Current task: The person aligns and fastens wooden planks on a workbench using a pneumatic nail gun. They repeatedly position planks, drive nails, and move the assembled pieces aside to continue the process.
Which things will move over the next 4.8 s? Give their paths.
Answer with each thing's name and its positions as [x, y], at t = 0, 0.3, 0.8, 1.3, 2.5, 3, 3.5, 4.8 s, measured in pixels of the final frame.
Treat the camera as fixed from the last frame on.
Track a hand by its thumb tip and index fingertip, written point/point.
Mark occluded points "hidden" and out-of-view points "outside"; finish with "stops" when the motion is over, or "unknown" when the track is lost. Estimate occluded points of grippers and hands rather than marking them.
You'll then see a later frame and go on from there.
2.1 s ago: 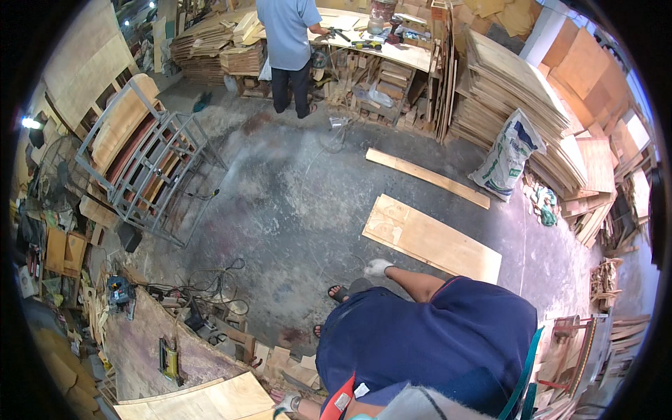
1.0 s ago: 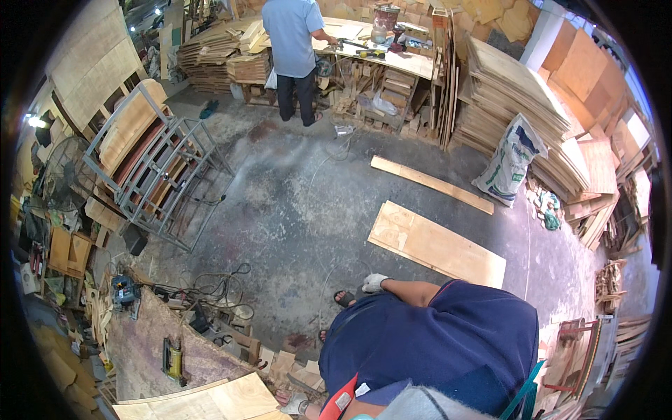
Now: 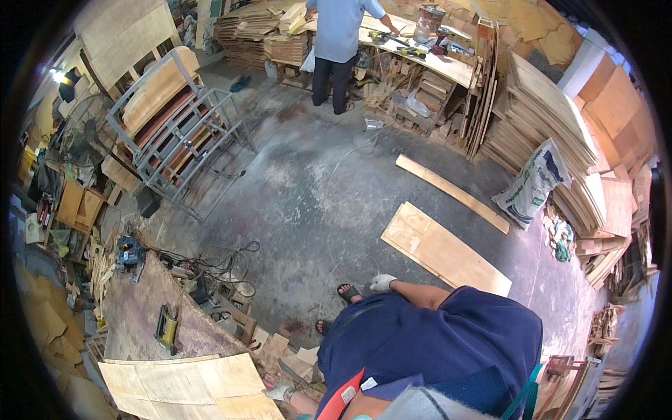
long patched plywood panel: [184, 387] [184, 387] [184, 387] [187, 385] outside [269, 372] [291, 375] [447, 324]
left hand: [260, 390]/[261, 379] [258, 392]/[258, 382] [260, 395]/[258, 381] [258, 391]/[260, 382] [290, 385]/[293, 382] [402, 320]/[400, 321] [399, 300]/[394, 288] [389, 182]/[384, 189]
right hand: [369, 289]/[373, 287] [366, 287]/[369, 285] [363, 284]/[367, 282] [364, 278]/[368, 276] [272, 293]/[273, 290] [256, 322]/[266, 312] [225, 366]/[242, 361] [461, 337]/[462, 331]

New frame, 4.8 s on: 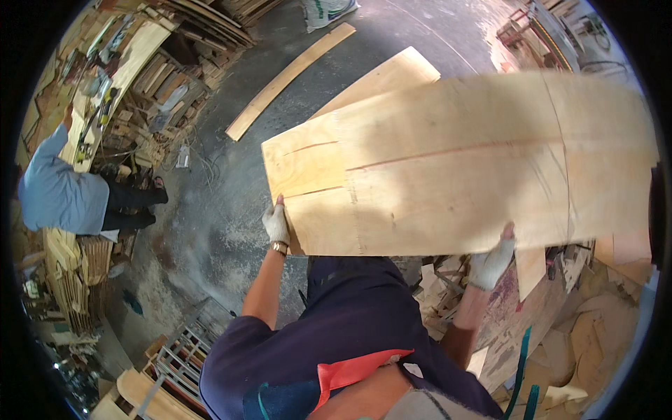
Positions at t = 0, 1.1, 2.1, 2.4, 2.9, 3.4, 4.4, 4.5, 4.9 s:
long patched plywood panel: [452, 163] [383, 101] stops
small square plywood piece: [530, 268] [530, 268] [530, 268] [530, 268] [532, 270] [510, 321] [498, 334] [501, 335] [510, 362]
left hand: [280, 196]/[284, 199] [328, 227]/[319, 224] [358, 239]/[351, 229] [464, 246]/[464, 236] [510, 227]/[504, 223] [475, 312]/[470, 310] [494, 286]/[488, 281] [498, 287]/[492, 282] [520, 321]/[528, 312]
right hand: [512, 225]/[501, 209] [412, 277]/[413, 274] [437, 345]/[432, 344] [430, 348]/[427, 345] [426, 354]/[421, 349] [476, 330]/[474, 327] [469, 338]/[462, 333] [469, 338]/[463, 334] [477, 366]/[475, 366]

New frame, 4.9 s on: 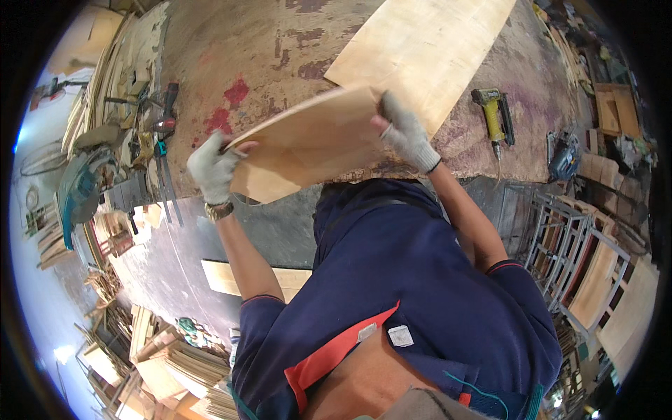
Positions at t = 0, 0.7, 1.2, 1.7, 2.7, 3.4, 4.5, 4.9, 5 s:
small square plywood piece: [304, 142] [358, 148] [360, 140] [375, 131] stops
plain rectangular plywood plank: [425, 47] [425, 47] [425, 47] [425, 47] [434, 55] [431, 55] [434, 55] stops
left hand: [250, 142]/[229, 151] [314, 109]/[299, 94] [300, 131]/[286, 124] [325, 100]/[310, 89] [337, 79]/[329, 67] stops
right hand: [371, 120]/[376, 95] [402, 183]/[402, 203] [397, 171]/[392, 191] [432, 139]/[441, 141] [434, 139]/[437, 137] stops

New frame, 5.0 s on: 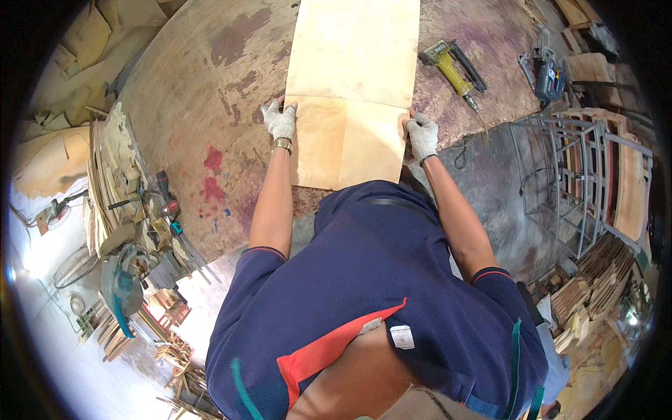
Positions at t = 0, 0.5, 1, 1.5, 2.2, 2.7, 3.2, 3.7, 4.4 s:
plain rectangular plywood plank: [355, 47] [357, 50] [356, 50] [339, 43] stops
yellow pneumatic nail gun: [452, 67] [452, 67] [452, 67] [452, 67] [449, 65] [441, 96] [435, 103] [427, 100] [330, 74]
left hand: [295, 105]/[284, 98] [294, 105]/[283, 97] [293, 105]/[285, 98] [314, 104]/[302, 89] [366, 115]/[361, 98] [367, 112]/[361, 94] [364, 110]/[360, 95] [351, 107]/[334, 92] [311, 115]/[283, 121]
right hand: [406, 120]/[408, 110] [406, 120]/[409, 108] [406, 119]/[408, 110] [407, 120]/[408, 110] [446, 85]/[456, 58] [439, 105]/[439, 92] [438, 114]/[433, 101] [435, 113]/[431, 99] [327, 83]/[329, 78]

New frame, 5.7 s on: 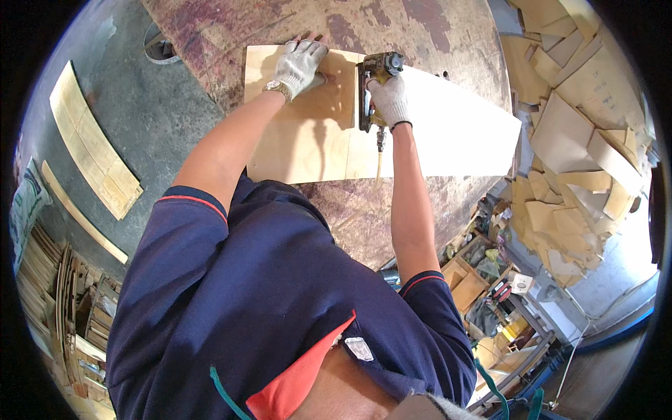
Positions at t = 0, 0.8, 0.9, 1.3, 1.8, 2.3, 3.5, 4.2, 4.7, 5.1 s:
yellow pneumatic nail gun: [378, 84] [325, 163] [319, 171] [292, 163] [325, 158] [286, 34] [243, 40] stops
left hand: [323, 77]/[326, 42] [309, 104]/[312, 90] [286, 168]/[292, 156] [271, 175]/[295, 151] [222, 160]/[223, 148] [183, 40]/[188, 31] unknown
right hand: [368, 83]/[373, 78] [316, 162]/[327, 159] [309, 169]/[321, 168] [276, 159]/[312, 165] [322, 149]/[332, 141] [283, 18]/[287, 19] [230, 31]/[249, 39] [230, 36]/[248, 40] [230, 32]/[245, 43] [228, 38]/[248, 45]

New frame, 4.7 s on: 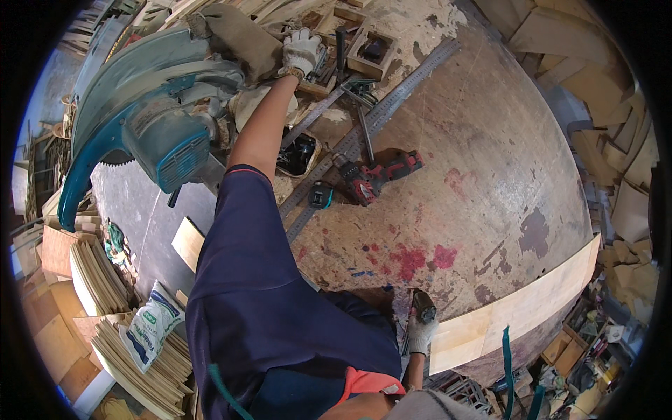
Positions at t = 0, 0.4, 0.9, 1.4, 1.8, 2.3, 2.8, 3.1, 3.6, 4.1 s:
small strip of nails: hidden hidden hidden [301, 38] [416, 253] stops
left hand: [316, 48]/[314, 41] [318, 44]/[316, 37] [329, 47]/[320, 37] [324, 40]/[315, 42] [419, 255]/[410, 248] [326, 81]/[322, 80] [319, 65]/[323, 52] [320, 59]/[320, 53] [308, 64]/[304, 64] [409, 242]/[404, 237]

